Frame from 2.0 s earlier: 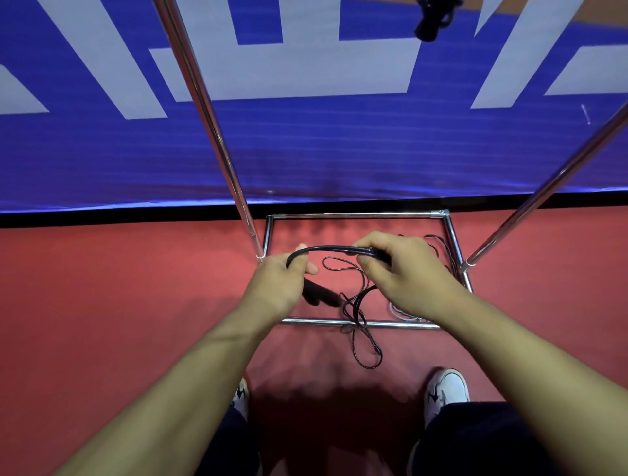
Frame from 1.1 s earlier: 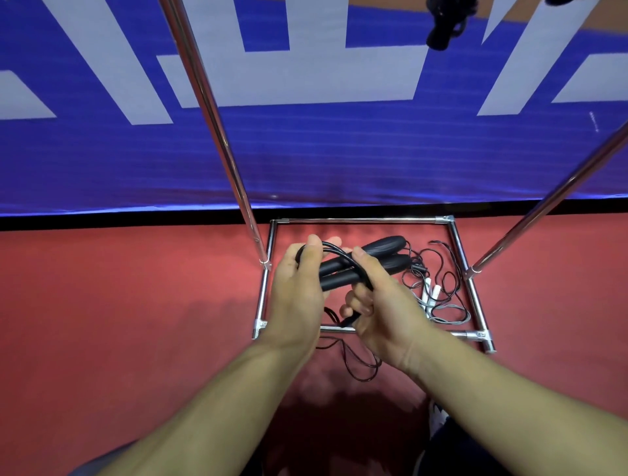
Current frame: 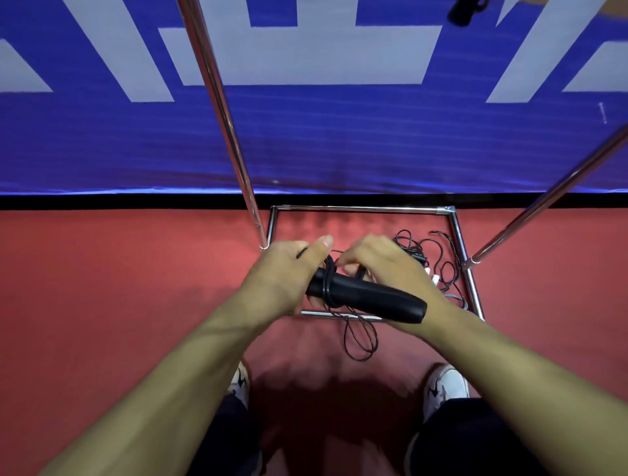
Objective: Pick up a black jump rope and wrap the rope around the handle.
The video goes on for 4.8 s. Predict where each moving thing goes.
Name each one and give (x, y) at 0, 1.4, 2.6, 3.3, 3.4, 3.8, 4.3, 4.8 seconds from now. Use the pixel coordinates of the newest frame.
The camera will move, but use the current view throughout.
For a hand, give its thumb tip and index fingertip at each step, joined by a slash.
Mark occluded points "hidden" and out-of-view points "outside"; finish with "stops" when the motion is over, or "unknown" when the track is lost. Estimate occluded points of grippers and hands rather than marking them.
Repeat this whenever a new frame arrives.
black jump rope with thick handles: (351, 292) (322, 232) (316, 228) (311, 226) (312, 226) (318, 230) (335, 253) (331, 270)
left hand: (329, 233)/(315, 273) (276, 196)/(292, 227) (273, 191)/(279, 223) (264, 192)/(276, 226) (264, 192)/(277, 225) (273, 191)/(278, 228) (286, 199)/(299, 184) (300, 216)/(315, 222)
right hand: (350, 276)/(349, 273) (330, 292)/(324, 295) (329, 291)/(330, 290) (355, 253)/(339, 254) (358, 257)/(338, 247) (339, 272)/(332, 283) (352, 283)/(340, 282) (376, 240)/(385, 238)

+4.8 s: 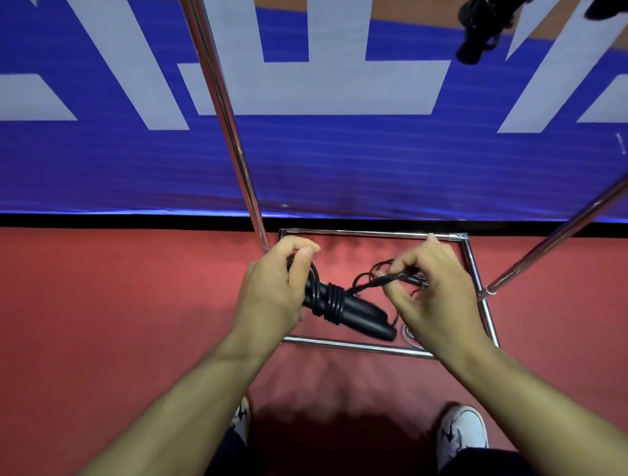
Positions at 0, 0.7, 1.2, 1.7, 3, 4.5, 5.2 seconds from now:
black jump rope with thick handles: (336, 304) (306, 256) (318, 258) (328, 264) (331, 269) (331, 269) (321, 263)
left hand: (304, 246)/(320, 253) (247, 223)/(267, 226) (258, 225)/(281, 228) (269, 225)/(292, 230) (277, 228)/(298, 234) (274, 233)/(296, 236) (260, 235)/(283, 235)
right hand: (384, 274)/(393, 273) (364, 285)/(344, 270) (342, 300)/(332, 309) (340, 304)/(332, 306) (338, 301)/(328, 306) (355, 277)/(339, 290) (344, 277)/(333, 290)

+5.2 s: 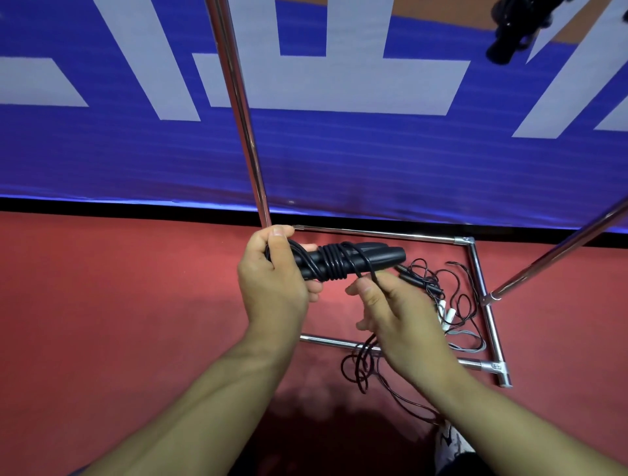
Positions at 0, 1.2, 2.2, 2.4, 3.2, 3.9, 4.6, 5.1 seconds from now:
black jump rope with thick handles: (334, 261) (327, 273) (321, 261) (324, 258) (328, 267) (341, 273) (336, 265) (340, 271)
left hand: (273, 230)/(295, 232) (273, 225)/(295, 228) (258, 224)/(281, 228) (263, 229)/(286, 230) (268, 227)/(291, 231) (283, 228)/(306, 232) (268, 238)/(290, 235) (283, 237)/(306, 246)
right hand: (356, 276)/(345, 289) (351, 306)/(350, 293) (353, 294)/(341, 300) (367, 280)/(347, 276) (349, 294)/(344, 300) (369, 281)/(353, 295) (364, 264)/(348, 284) (356, 277)/(357, 285)

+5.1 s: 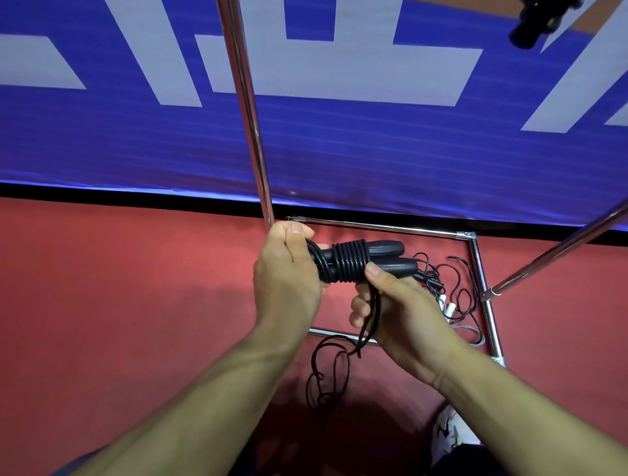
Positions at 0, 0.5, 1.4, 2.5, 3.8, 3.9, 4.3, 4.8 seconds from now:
black jump rope with thick handles: (346, 262) (346, 265) (330, 258) (318, 255) (336, 277) (328, 265) (323, 252) (322, 252)
left hand: (288, 227)/(312, 237) (293, 222)/(314, 235) (284, 212)/(308, 223) (263, 204)/(285, 208) (296, 217)/(314, 228) (276, 210)/(297, 215) (257, 209)/(283, 210) (255, 212)/(281, 214)
right hand: (363, 269)/(364, 277) (360, 273)/(372, 296) (357, 299)/(338, 307) (354, 292)/(371, 293) (398, 257)/(409, 256) (385, 278)/(381, 267) (348, 296)/(354, 297) (356, 282)/(342, 300)

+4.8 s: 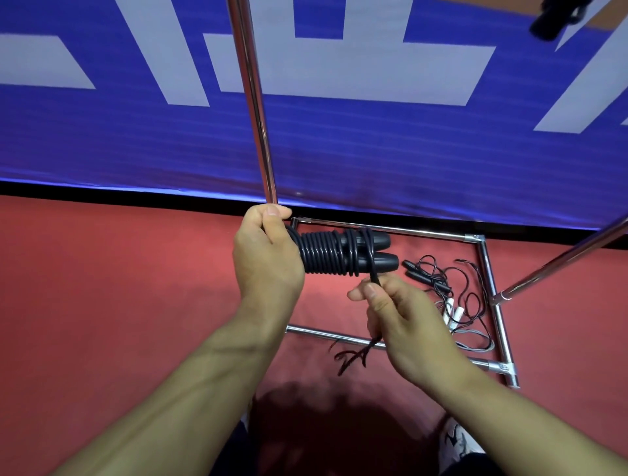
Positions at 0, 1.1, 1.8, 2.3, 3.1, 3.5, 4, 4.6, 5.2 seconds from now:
black jump rope with thick handles: (330, 252) (352, 272) (332, 247) (328, 242) (353, 302) (330, 265) (344, 257) (346, 263) (336, 255)
left hand: (262, 211)/(288, 213) (297, 233)/(320, 233) (270, 208)/(296, 209) (257, 211)/(284, 210) (321, 226)/(336, 248) (267, 212)/(287, 213) (275, 219)/(298, 221) (275, 218)/(300, 220) (269, 214)/(294, 215)
right hand: (364, 284)/(351, 302) (373, 256)/(369, 312) (346, 315)/(325, 312) (355, 304)/(334, 295) (394, 280)/(413, 278) (364, 303)/(347, 267) (362, 285)/(381, 279) (361, 296)/(343, 313) (371, 280)/(348, 293)

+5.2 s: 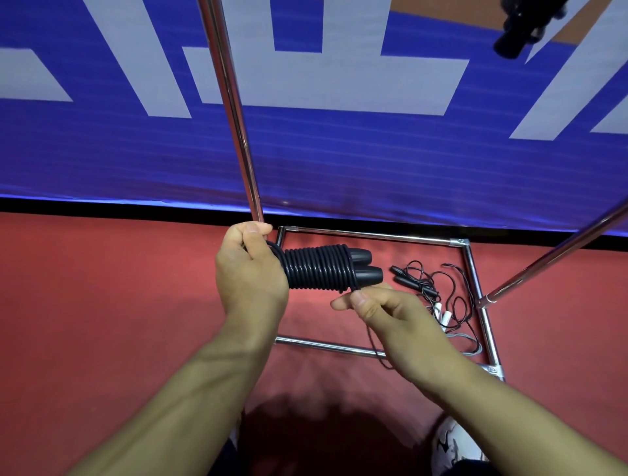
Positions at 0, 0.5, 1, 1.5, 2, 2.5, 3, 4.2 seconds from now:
black jump rope with thick handles: (318, 268) (336, 277) (324, 271) (321, 280) (332, 316) (313, 278) (318, 269) (325, 269)
left hand: (249, 229)/(275, 229) (271, 236)/(294, 234) (261, 231)/(287, 232) (262, 234)/(285, 238) (296, 245)/(311, 263) (246, 225)/(267, 227) (241, 230)/(265, 228) (254, 229)/(276, 225)
right hand: (352, 293)/(331, 307) (372, 272)/(342, 292) (353, 295)/(330, 323) (351, 315)/(339, 318) (376, 291)/(402, 288) (347, 310)/(340, 290) (356, 295)/(358, 292) (356, 290)/(356, 280)

